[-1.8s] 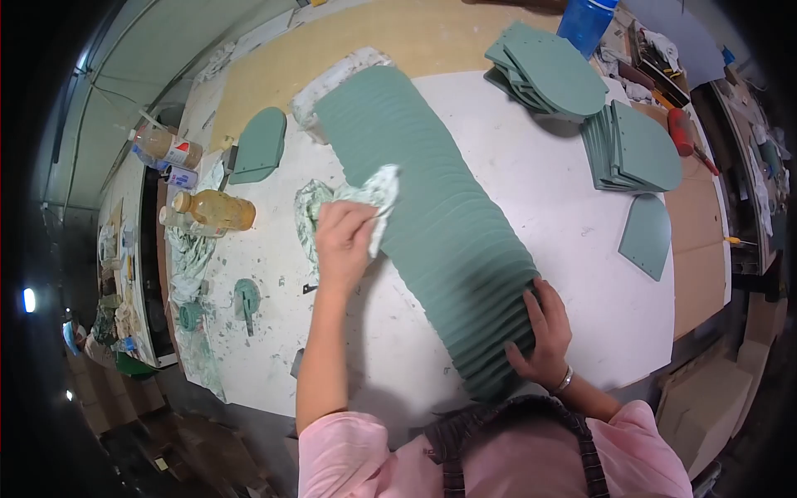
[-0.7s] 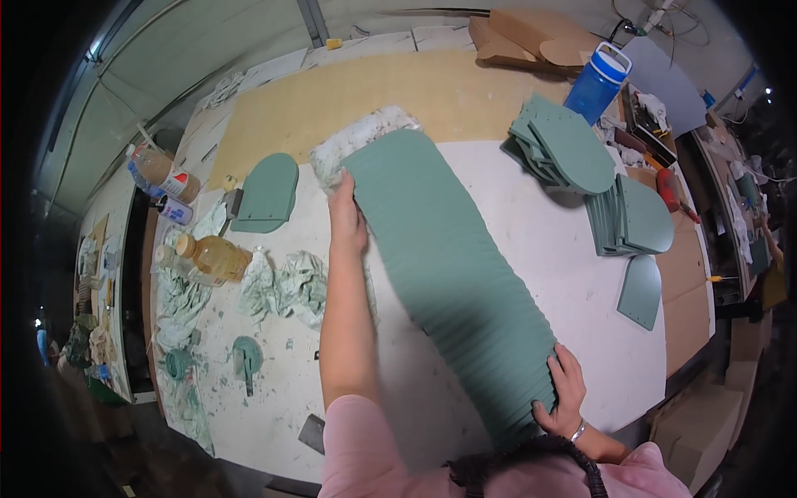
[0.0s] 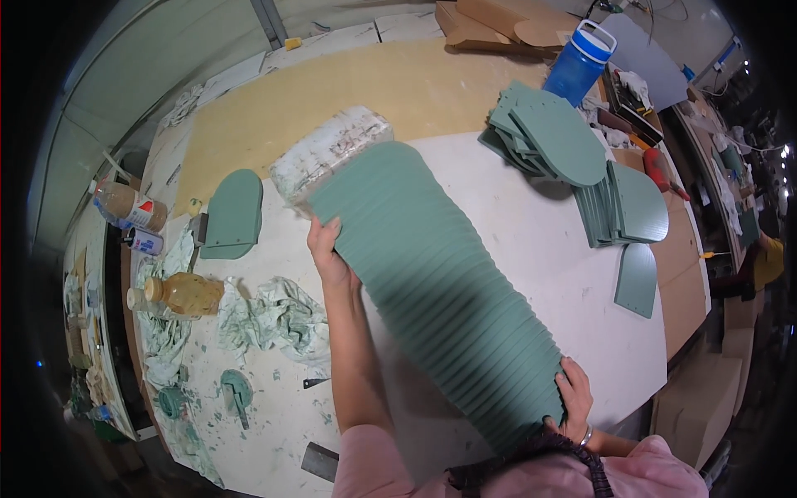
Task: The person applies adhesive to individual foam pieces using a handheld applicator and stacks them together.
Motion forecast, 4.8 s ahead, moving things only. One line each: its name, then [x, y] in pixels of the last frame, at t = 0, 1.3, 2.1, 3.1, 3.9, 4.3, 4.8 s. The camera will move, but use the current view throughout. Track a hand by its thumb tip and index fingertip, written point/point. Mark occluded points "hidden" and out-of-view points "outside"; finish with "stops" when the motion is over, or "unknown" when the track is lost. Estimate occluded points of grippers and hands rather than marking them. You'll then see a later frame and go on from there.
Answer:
row of green arch-shaped pieces: [438, 286] [450, 299] [430, 402] [486, 376] [429, 310] [433, 303] [423, 321]
left hand: [334, 221]/[336, 194] [325, 221]/[351, 204] [257, 309]/[267, 289] [453, 217]/[391, 194] [375, 145]/[329, 135] [279, 241]/[287, 227] [409, 378]/[415, 346]
right hand: [542, 416]/[558, 373] [532, 431]/[560, 349] [526, 467]/[520, 405] [536, 446]/[551, 389] [520, 407]/[531, 333] [524, 406]/[539, 332] [513, 410]/[526, 326]

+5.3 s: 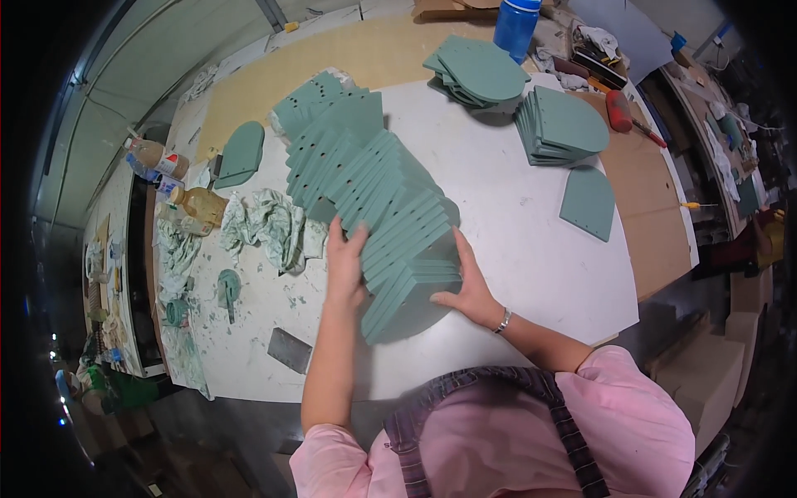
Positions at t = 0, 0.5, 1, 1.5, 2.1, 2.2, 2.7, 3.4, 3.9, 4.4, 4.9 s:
row of green arch-shaped pieces: [367, 199] [378, 202] [383, 190] [386, 191] [383, 185] [392, 182] [383, 185] [382, 191] [380, 199] [379, 197] [381, 191]
left hand: [360, 227]/[349, 207] [355, 295]/[375, 269] [330, 269]/[339, 252] [298, 182]/[318, 166] [275, 149]/[292, 148] [294, 138]/[315, 133] [297, 190]/[311, 178] [330, 242]/[341, 224] [346, 237]/[356, 219] [307, 207]/[319, 197] [319, 156]/[343, 155]
right hand: [433, 298]/[458, 229] [442, 227]/[448, 190] [472, 225]/[461, 205] [409, 88]/[409, 98] [368, 88]/[357, 104] [372, 88]/[361, 104] [408, 115]/[393, 131] [453, 158]/[433, 168] [440, 200]/[432, 184] [423, 143]/[419, 139] [380, 124]/[370, 133]

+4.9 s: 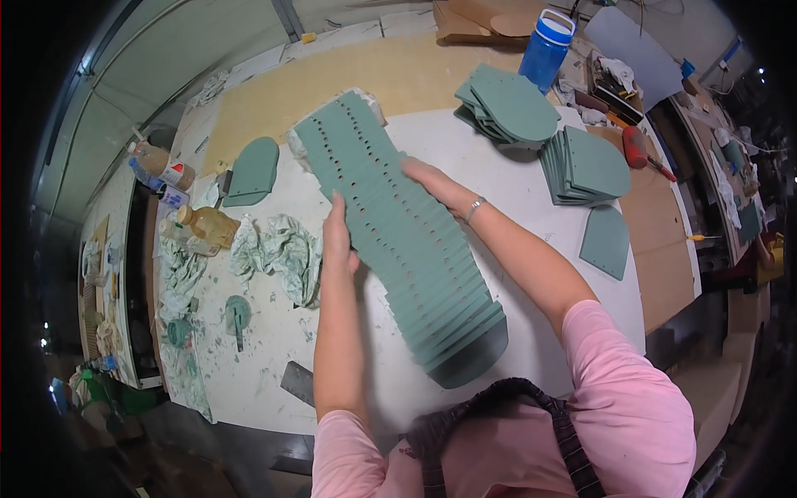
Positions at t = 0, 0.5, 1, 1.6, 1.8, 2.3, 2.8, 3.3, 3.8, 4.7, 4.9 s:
row of green arch-shaped pieces: [401, 230] [399, 235] [400, 236] [405, 241] [406, 246] [417, 254] [414, 262] [407, 245] [407, 245] [412, 235] [414, 237]
left hand: [337, 190]/[360, 188] [331, 193]/[351, 190] [336, 204]/[346, 193] [367, 294]/[374, 270] [381, 285]/[391, 265] [423, 356]/[398, 323] [425, 338]/[409, 313] [355, 284]/[354, 264] [273, 315]/[263, 305] [282, 320]/[283, 312] [303, 397]/[312, 382]
right hand: [405, 160]/[390, 166] [399, 165]/[385, 168] [407, 173]/[391, 178] [452, 234]/[438, 217] [457, 235]/[439, 221] [500, 299]/[482, 262] [483, 294]/[464, 271] [477, 213]/[461, 205] [509, 290]/[496, 254] [498, 350]/[499, 310] [499, 346]/[497, 306]

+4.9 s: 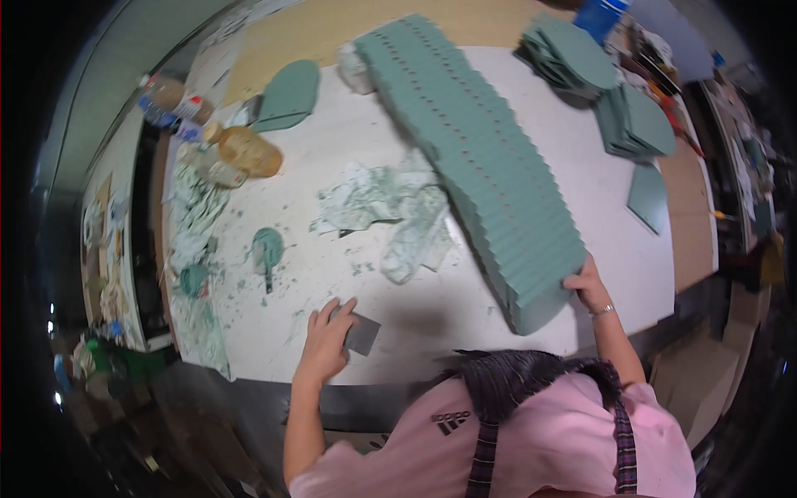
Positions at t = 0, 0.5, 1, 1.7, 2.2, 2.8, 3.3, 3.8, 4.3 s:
row of green arch-shaped pieces: [483, 162] [478, 163] [464, 190] [453, 177] [439, 164] [457, 165] [466, 166] stops
gray sanding block: [356, 331] [581, 251] [541, 134] [484, 66] [362, 17] [408, 128] [346, 272] [361, 281] [361, 281]
left hand: [341, 344]/[355, 325] [559, 281]/[579, 245] [527, 157]/[533, 132] [464, 89]/[477, 64] [365, 19]/[359, 1] [412, 159]/[388, 119] [348, 290]/[324, 261] [426, 142]/[430, 131] [425, 142]/[430, 134]
right hand: [563, 283]/[556, 242] [545, 284]/[540, 233] [529, 288]/[537, 229] [542, 297]/[545, 233] [538, 308]/[542, 239] [547, 300]/[544, 238] [557, 159]/[535, 147] [485, 94]/[464, 111] [479, 91]/[457, 106]

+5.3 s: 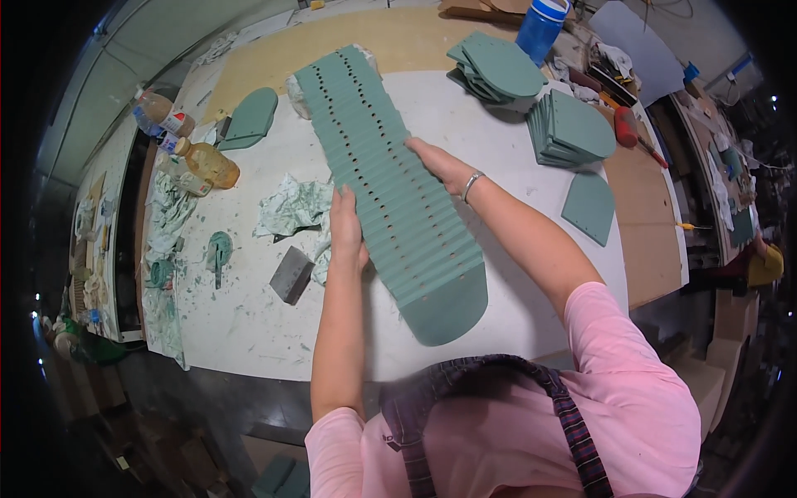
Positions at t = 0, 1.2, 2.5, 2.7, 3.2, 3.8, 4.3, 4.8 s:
row of green arch-shaped pieces: [392, 187] [398, 191] [378, 159] stops
small green-coated applicator pad: hidden [330, 284] [245, 277] [238, 272] [203, 269] [179, 280] [163, 267] [158, 274]
narrow putty spatula: [218, 268] [218, 268] [229, 265] [220, 265] [152, 284] [161, 276] [160, 285] [158, 287]
left hand: [348, 183]/[361, 175] [327, 310]/[320, 296] [234, 279]/[229, 275] [223, 280]/[221, 282] [151, 288]/[151, 286] [160, 276]/[161, 275] [161, 292]/[162, 292] [160, 293]/[161, 292]
right hand: [405, 137]/[391, 154] [458, 286]/[460, 237] [246, 284]/[245, 281] [241, 278]/[239, 275] [207, 275]/[208, 272] [185, 279]/[186, 279] [168, 262]/[170, 267] [164, 270]/[163, 275]

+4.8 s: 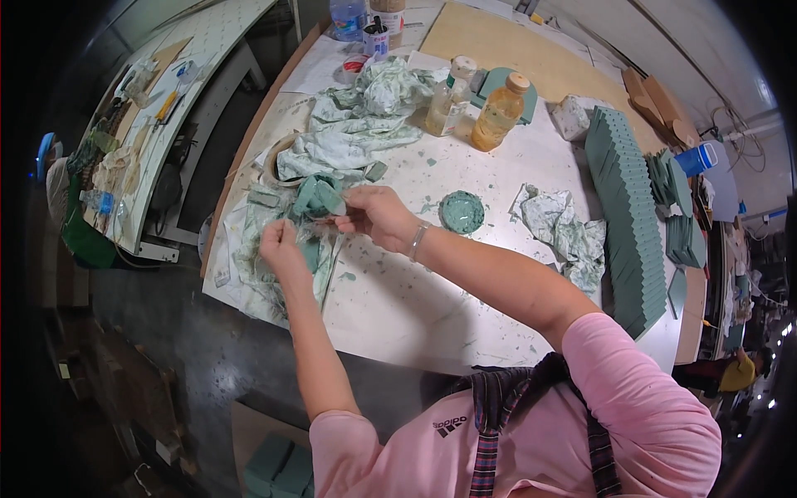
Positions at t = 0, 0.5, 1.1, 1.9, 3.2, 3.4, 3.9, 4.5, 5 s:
row of green arch-shaped pieces: [629, 215] [629, 215] [629, 215] [629, 215] [629, 215] [629, 215] [620, 238] [619, 250] [618, 251]
small green-coated applicator pad: [327, 195] [339, 194] [332, 201] [340, 211] [605, 305] [632, 308] [660, 295] [635, 304] [648, 308]
narrow putty spatula: [296, 212] [289, 211] [314, 220] [313, 210] [437, 224] stops
left hand: [288, 221]/[291, 220] [283, 217]/[284, 217] [314, 230]/[316, 230] [312, 225]/[313, 227] [606, 313]/[604, 290] [630, 317]/[633, 299] [654, 297]/[665, 290] [631, 320]/[636, 305] [646, 319]/[649, 306]
right hand: [346, 196]/[340, 201] [358, 193]/[349, 201] [352, 199]/[343, 203] [362, 209]/[354, 215] [631, 346]/[626, 329] [644, 336]/[657, 311] [629, 331]/[642, 298] stops

